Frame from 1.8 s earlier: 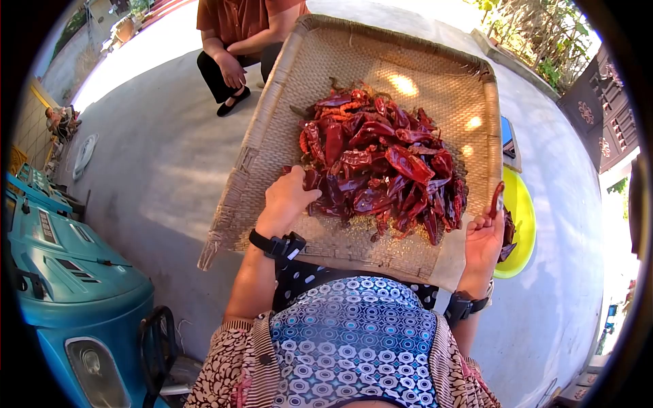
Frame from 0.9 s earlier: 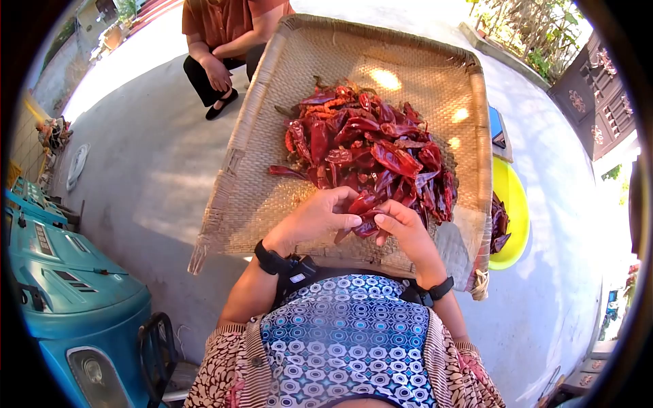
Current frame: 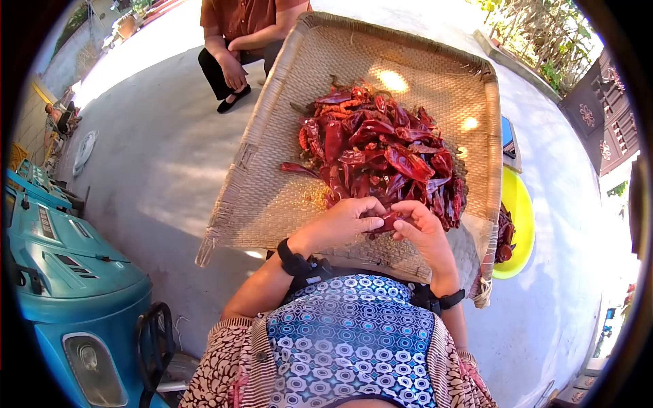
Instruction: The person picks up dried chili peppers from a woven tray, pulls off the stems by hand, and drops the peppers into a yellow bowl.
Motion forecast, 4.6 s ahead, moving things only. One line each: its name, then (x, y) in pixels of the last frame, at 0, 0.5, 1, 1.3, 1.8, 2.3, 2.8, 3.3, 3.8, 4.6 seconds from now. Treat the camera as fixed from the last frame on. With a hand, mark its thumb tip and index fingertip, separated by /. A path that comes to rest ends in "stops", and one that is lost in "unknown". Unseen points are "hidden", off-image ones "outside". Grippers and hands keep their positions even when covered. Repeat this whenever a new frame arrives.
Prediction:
pointed dried red chili: (388, 221) (505, 194) hidden hidden hidden hidden hidden hidden hidden hidden
long dark red dried chili: (299, 169) (304, 171) (366, 215) (372, 220) hidden hidden hidden hidden hidden hidden
dark red dried chili: hidden hidden hidden hidden (341, 196) (376, 221) (498, 192) hidden hidden hidden
small dried red chili: hidden hidden hidden hidden hidden hidden (328, 215) (373, 218) (490, 188) hidden
broad smooth dried red chili: (333, 141) (333, 141) (333, 141) (333, 141) (333, 141) (333, 141) (333, 141) (333, 141) (333, 142) (392, 219)
left hand: (380, 221)/(382, 216) (294, 174)/(295, 162) (356, 217)/(359, 211) (365, 214)/(367, 210) (339, 203)/(343, 190) (369, 219)/(369, 215) (320, 212)/(326, 204) (365, 221)/(361, 220) (342, 173)/(340, 152) (381, 229)/(384, 224)
right hand: (401, 220)/(398, 208) (506, 210)/(498, 201) (394, 216)/(389, 207) (392, 219)/(388, 220) (495, 211)/(481, 200) (384, 225)/(381, 220) (503, 211)/(492, 203) (393, 225)/(391, 214) (492, 204)/(486, 194) (398, 225)/(400, 217)

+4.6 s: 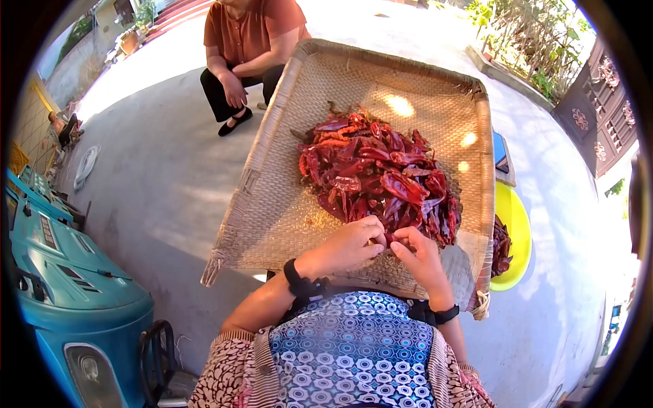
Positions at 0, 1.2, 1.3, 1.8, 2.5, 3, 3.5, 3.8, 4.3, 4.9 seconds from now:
dark red dried chili: hidden (377, 226) (378, 225) (391, 230) hidden hidden hidden hidden hidden hidden
dark red dried chili: hidden hidden hidden hidden hidden hidden hidden (348, 191) (382, 227) (505, 210)
left hand: (379, 249)/(382, 244) (382, 234)/(380, 219) (382, 233)/(381, 219) (380, 231)/(381, 222) (375, 224)/(375, 214) (327, 175)/(323, 155) (321, 172)/(316, 160) (344, 198)/(347, 185) (379, 226)/(383, 215) (367, 204)/(367, 195)
right hand: (394, 245)/(397, 237) (388, 229)/(392, 213) (391, 230)/(393, 214) (400, 234)/(399, 217) (476, 219)/(463, 209) (465, 209)/(464, 202) (461, 213)/(467, 202) (405, 218)/(410, 201) (394, 225)/(393, 223) (509, 222)/(499, 213)

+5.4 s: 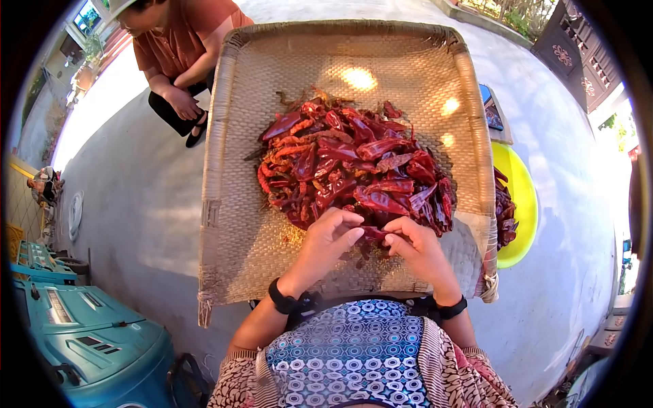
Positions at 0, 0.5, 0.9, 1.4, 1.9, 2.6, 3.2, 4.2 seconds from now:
large glossy dried red chili: (382, 202) (387, 203) (394, 209) (385, 227) (443, 203) hidden hidden hidden
dried red chili: hidden hidden hidden hidden hidden (353, 222) (383, 232) hidden
left hand: (359, 232)/(359, 221) (359, 225)/(364, 215) (366, 230)/(366, 215) (376, 234)/(374, 225) (365, 228)/(367, 208) (358, 237)/(354, 217) (365, 247)/(368, 237) (339, 230)/(323, 217)
right hand: (391, 237)/(388, 228) (463, 214)/(457, 201) (406, 224)/(414, 200) (399, 241)/(400, 228) (448, 230)/(442, 228) (425, 234)/(418, 237) (404, 237)/(401, 226) (452, 220)/(445, 212)

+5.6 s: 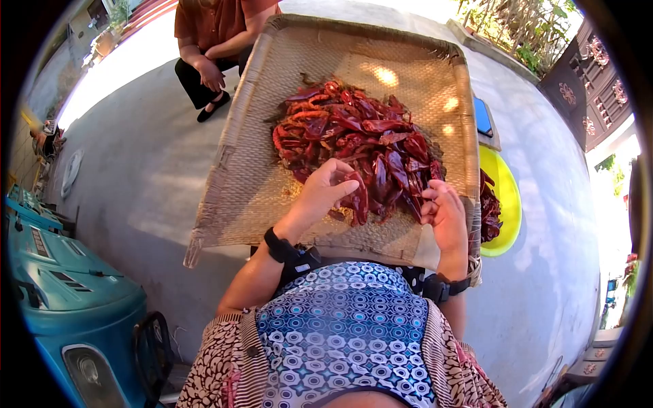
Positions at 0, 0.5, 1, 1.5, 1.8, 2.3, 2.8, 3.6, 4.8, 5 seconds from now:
broad dried red chili: (357, 195) (376, 196) hidden hidden hidden hidden hidden hidden hidden hidden
dark red dried chili: hidden hidden (352, 195) (359, 202) (368, 209) hidden hidden hidden hidden hidden
dried red chili: hidden hidden hidden hidden hidden (366, 204) (382, 197) hidden hidden hidden
left hand: (356, 182)/(352, 176) (362, 187)/(357, 181) (347, 201)/(342, 193) (343, 205)/(339, 195) (355, 213)/(355, 203) (367, 216)/(377, 190) (351, 210)/(367, 200) (344, 191)/(347, 184) (305, 181)/(299, 174) (307, 183)/(306, 173)
right hand: (443, 190)/(431, 186) (386, 206)/(383, 206) (435, 192)/(428, 186) (377, 214)/(382, 209) (388, 210)/(390, 209) (471, 194)/(466, 189) (391, 202)/(393, 188) (444, 194)/(437, 186) (439, 192)/(432, 186) (408, 197)/(401, 193)

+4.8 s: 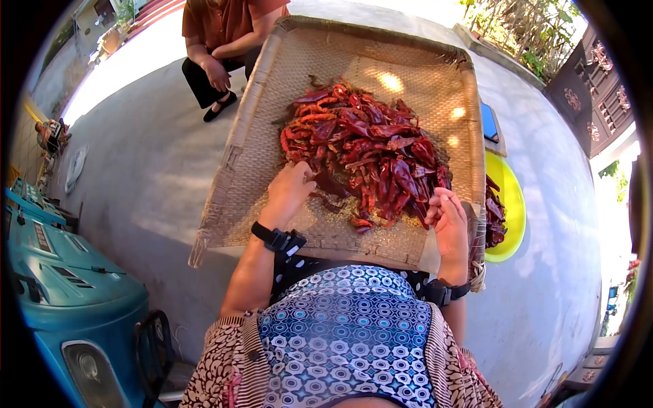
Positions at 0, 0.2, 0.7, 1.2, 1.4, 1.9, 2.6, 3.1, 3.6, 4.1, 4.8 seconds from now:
broad dried red chili: (325, 182) (328, 183) (330, 180) (369, 205) (409, 197) hidden hidden hidden hidden hidden hidden
dark red dried chili: hidden hidden hidden hidden hidden hidden (368, 195) (382, 207) hidden hidden hidden
broad dark red dried chili: hidden hidden hidden hidden hidden hidden hidden hidden (388, 203) (398, 193) (486, 172)
left hand: (312, 184)/(306, 176) (315, 186)/(313, 176) (331, 190)/(331, 175) (372, 207)/(369, 203) (357, 198)/(355, 186) (351, 200)/(352, 184) (366, 196)/(368, 187) (374, 199)/(378, 200) (385, 224)/(392, 197) (377, 211)/(384, 205) (382, 195)/(390, 181)
right hand: (446, 198)/(438, 191) (415, 202)/(408, 198) (397, 210)/(392, 204) (377, 225)/(374, 223) (410, 205)/(407, 207) (428, 194)/(434, 181) (412, 191)/(415, 186) (402, 213)/(400, 211) (457, 196)/(451, 190) (406, 195)/(407, 182) (490, 193)/(486, 187)

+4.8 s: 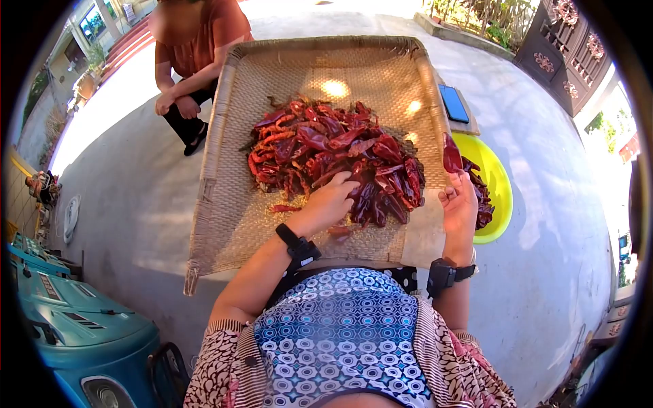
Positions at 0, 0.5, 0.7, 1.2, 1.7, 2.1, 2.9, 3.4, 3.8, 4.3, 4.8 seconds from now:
wide wrinkled dried red chili: (358, 194) (368, 197) (361, 195) (478, 153) hidden hidden hidden hidden hidden hidden hidden
small dried red chili: hidden hidden hidden hidden hidden hidden hidden hidden hidden (339, 226) (367, 221)
left hand: (350, 200)/(356, 185) (353, 202)/(364, 200) (348, 199)/(359, 197) (341, 198)/(343, 177) (344, 184)/(337, 177) (318, 181)/(318, 178) (360, 213)/(356, 202) (342, 204)/(343, 199) (330, 202)/(335, 200) (336, 232)/(335, 221) (347, 225)/(352, 210)
right hand: (459, 176)/(456, 171) (363, 210)/(358, 201) (366, 215)/(364, 215) (446, 175)/(445, 174) (424, 203)/(435, 185) (442, 191)/(449, 177) (389, 192)/(387, 190) (401, 190)/(397, 180) (379, 201)/(375, 205) (419, 203)/(417, 196) (382, 224)/(380, 218)

